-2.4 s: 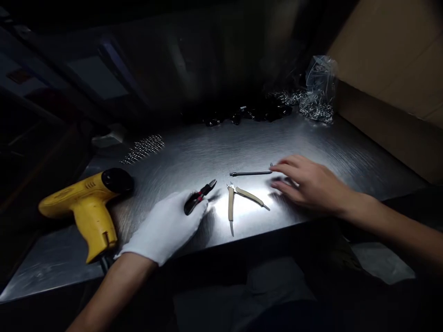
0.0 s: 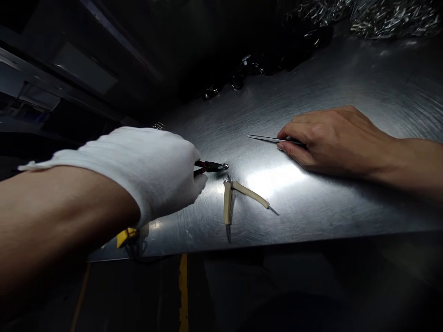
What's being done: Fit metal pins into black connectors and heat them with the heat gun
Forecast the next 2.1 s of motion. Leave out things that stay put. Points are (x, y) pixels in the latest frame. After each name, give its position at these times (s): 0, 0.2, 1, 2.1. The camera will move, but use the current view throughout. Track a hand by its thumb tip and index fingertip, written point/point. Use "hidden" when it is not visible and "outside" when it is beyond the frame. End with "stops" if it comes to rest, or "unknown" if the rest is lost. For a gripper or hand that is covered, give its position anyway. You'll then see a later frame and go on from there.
red and black pliers: hidden (207, 167) (204, 174) (210, 194)
thin metal tweezers: (277, 140) (277, 140) (278, 140) (221, 168)
right hand: (285, 144)/(286, 147) (285, 144)/(287, 147) (288, 141)/(284, 142) (220, 185)/(223, 188)

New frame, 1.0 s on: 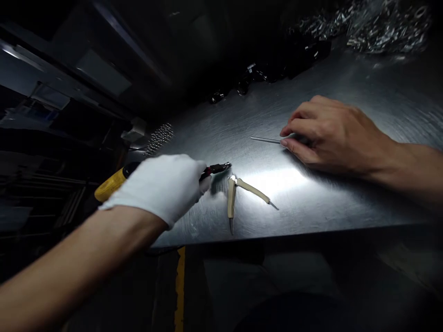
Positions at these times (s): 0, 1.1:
red and black pliers: (210, 171) (214, 191)
thin metal tweezers: (278, 141) (226, 165)
left hand: (214, 177)/(199, 186) (212, 197)/(205, 199)
right hand: (288, 142)/(284, 143) (225, 181)/(227, 184)

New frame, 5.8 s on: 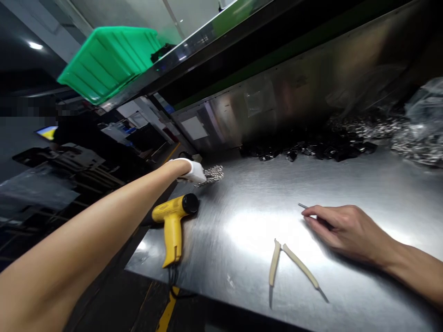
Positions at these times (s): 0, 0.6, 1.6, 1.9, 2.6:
red and black pliers: (206, 177) (252, 160) (242, 197) (233, 218) (220, 280)
left hand: (202, 185)/(196, 183) (248, 166)/(245, 161) (240, 212)/(245, 209) (234, 238)/(240, 231) (215, 300)/(222, 298)
right hand: (309, 219)/(300, 216) (310, 217)/(300, 217) (283, 158)/(289, 154) (282, 157)/(287, 152) (255, 264)/(247, 246)

